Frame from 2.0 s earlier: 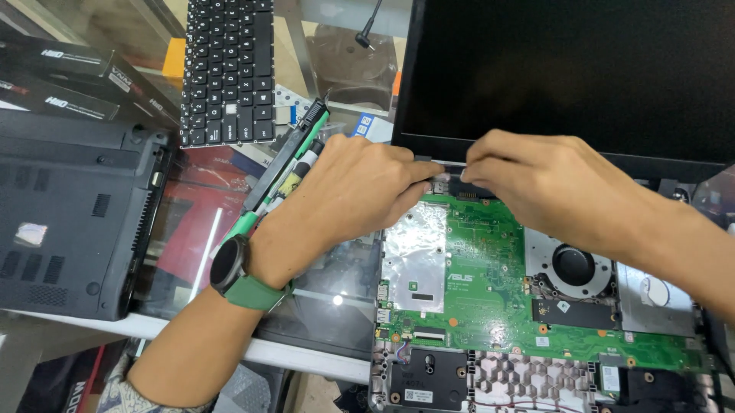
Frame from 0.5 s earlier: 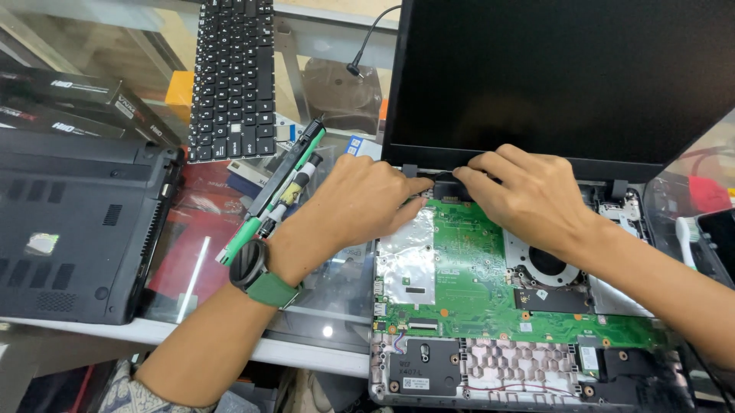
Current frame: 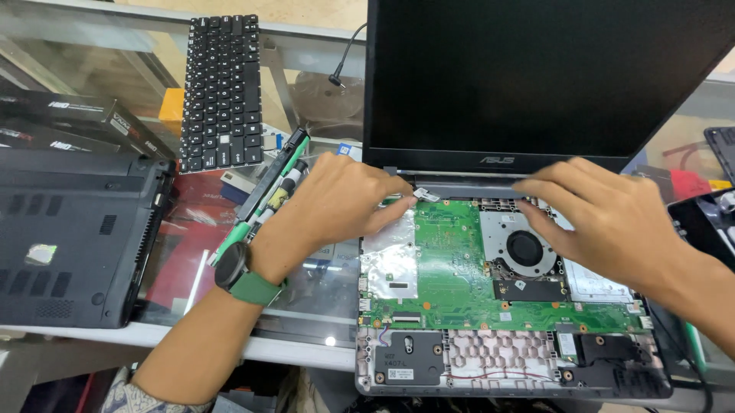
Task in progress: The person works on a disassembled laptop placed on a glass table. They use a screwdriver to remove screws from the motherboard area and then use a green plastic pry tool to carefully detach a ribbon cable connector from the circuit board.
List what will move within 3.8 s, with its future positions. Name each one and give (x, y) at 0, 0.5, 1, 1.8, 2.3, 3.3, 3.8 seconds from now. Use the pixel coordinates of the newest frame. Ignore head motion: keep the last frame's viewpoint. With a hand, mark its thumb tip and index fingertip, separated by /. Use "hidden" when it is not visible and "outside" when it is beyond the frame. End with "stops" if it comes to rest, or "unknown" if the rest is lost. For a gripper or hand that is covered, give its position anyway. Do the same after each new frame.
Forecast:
black display cable with silver connector: (425, 194) (418, 197) (419, 178) (425, 178) (425, 177) (429, 176) (439, 180)
left hand: (409, 200)/(403, 192) (409, 205)/(411, 189) (407, 188)/(409, 182) (411, 192)/(416, 180) (414, 192)/(421, 180) (419, 197)/(425, 179) (425, 196)/(426, 180)
right hand: (518, 204)/(521, 190) (456, 221)/(456, 205) (432, 171)/(438, 179) (444, 183)/(439, 178) (462, 194)/(444, 182) (457, 203)/(442, 182) (486, 205)/(461, 184)

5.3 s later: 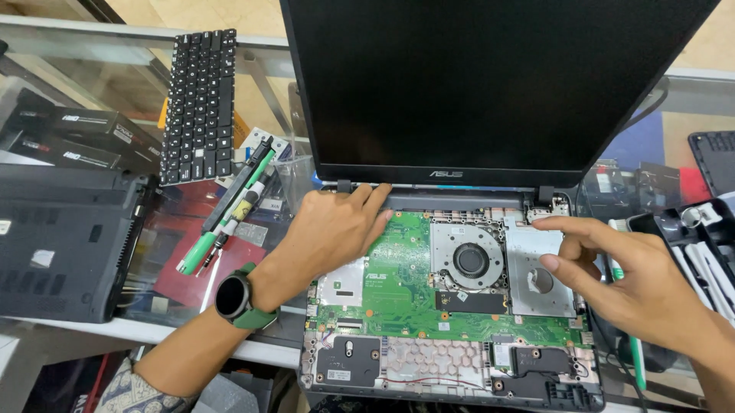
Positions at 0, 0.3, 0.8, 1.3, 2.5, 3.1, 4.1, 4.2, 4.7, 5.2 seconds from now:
green and black laptop battery: (227, 205) (227, 205) (227, 205) (227, 205) (212, 174) (440, 258) (470, 207) (469, 201) (443, 195) (439, 198)
black display cable with silver connector: (390, 187) (400, 187) (385, 198) (385, 198) (385, 198) hidden (380, 179) (377, 174) (367, 162) (369, 166)
left hand: (391, 215)/(384, 184) (389, 216)/(393, 183) (342, 179)/(324, 187) (244, 142)/(230, 158) (197, 180)/(190, 192) (426, 251)/(433, 246) (353, 185)/(371, 174) (346, 180)/(369, 172) (351, 184)/(356, 190) (356, 189)/(344, 205)
right hand: (551, 267)/(535, 225) (548, 267)/(533, 227) (543, 268)/(530, 240) (550, 250)/(540, 238) (530, 271)/(523, 260) (523, 343)/(512, 233) (498, 235)/(489, 196) (491, 229)/(482, 190) (457, 212)/(449, 181) (449, 212)/(447, 191)

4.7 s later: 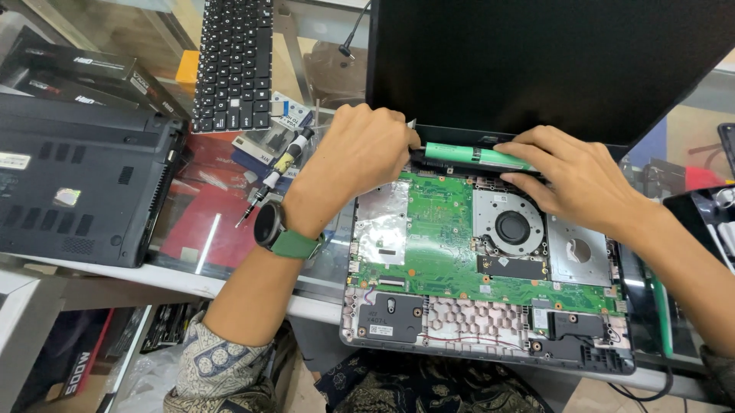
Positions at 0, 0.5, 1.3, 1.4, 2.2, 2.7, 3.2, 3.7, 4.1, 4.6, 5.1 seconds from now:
green and black laptop battery: (496, 158) (494, 161) (499, 159) (499, 159) (509, 160) (516, 157) (511, 156) (507, 157) stops
left hand: (400, 143)/(402, 151) (404, 149)/(390, 164) (412, 154)/(399, 159) (411, 152)/(398, 159) (415, 170)/(411, 152) (410, 163)/(408, 152) (410, 159)/(409, 152) (411, 160)/(406, 149) (409, 163)/(406, 151) (412, 165)/(405, 153) (416, 163)/(407, 152)
right hand: (505, 178)/(501, 146) (499, 177)/(501, 154) (515, 173)/(517, 154) (514, 170)/(517, 155) (534, 176)/(551, 156) (565, 183)/(578, 159) (560, 170)/(574, 169) (561, 180)/(560, 157) (572, 181)/(563, 157) (588, 192)/(564, 153) (598, 183)/(566, 153)

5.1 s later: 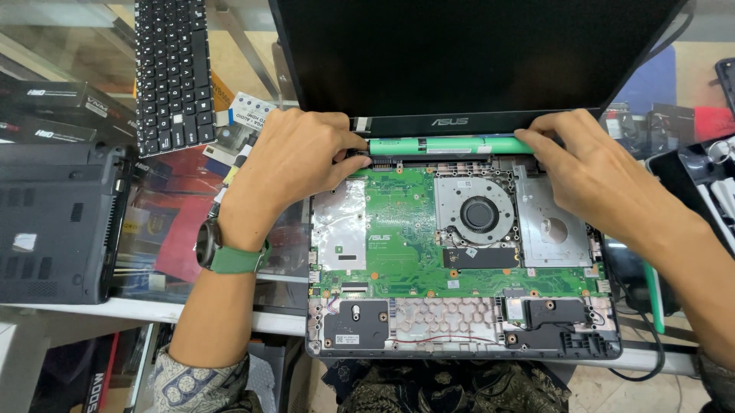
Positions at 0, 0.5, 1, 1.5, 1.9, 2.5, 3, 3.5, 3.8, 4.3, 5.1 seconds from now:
black display cable with silver connector: (362, 124) (363, 124) (362, 123) (368, 127) (370, 129) (378, 135) (379, 136) (363, 152) stops
left hand: (366, 160)/(356, 148) (367, 157)/(355, 151) (343, 154)/(344, 159) (352, 153)/(339, 162) (358, 154)/(337, 164) (380, 154)/(341, 172) (359, 155)/(328, 172) (398, 177)/(407, 175) (398, 176)/(403, 184) (408, 175)/(406, 181) (414, 176)/(401, 182)
right hand: (566, 156)/(526, 128) (574, 165)/(526, 128) (571, 167)/(525, 134) (561, 155)/(522, 133) (563, 150)/(517, 132) (558, 170)/(522, 137) (559, 178)/(520, 143) (549, 145)/(513, 137) (540, 140)/(513, 136) (537, 139)/(514, 134) (561, 155)/(516, 134)

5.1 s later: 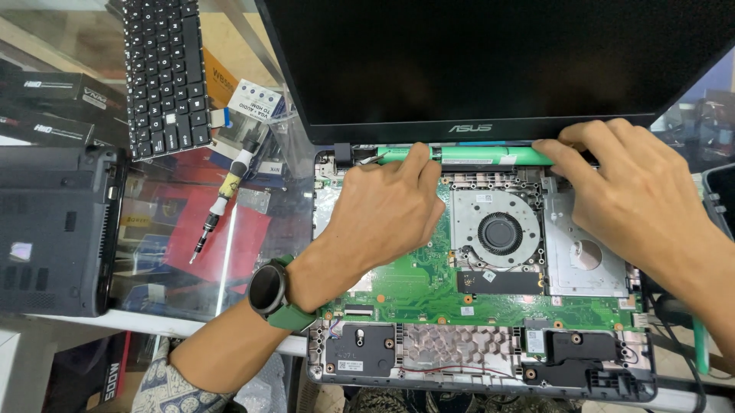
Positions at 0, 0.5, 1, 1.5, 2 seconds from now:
green and black laptop battery: (467, 156) (461, 157) (384, 153) (385, 152) hidden
black display cable with silver connector: (370, 159) (370, 159) (370, 159) (369, 160) (382, 177)
left hand: (428, 188)/(413, 195) (442, 197)/(420, 195) (472, 213)/(428, 252) (465, 204)/(427, 250) (477, 205)/(421, 249)
right hand: (600, 166)/(548, 141) (504, 180)/(491, 154) (379, 167)/(367, 138) (381, 167)/(371, 147) (393, 177)/(380, 158)

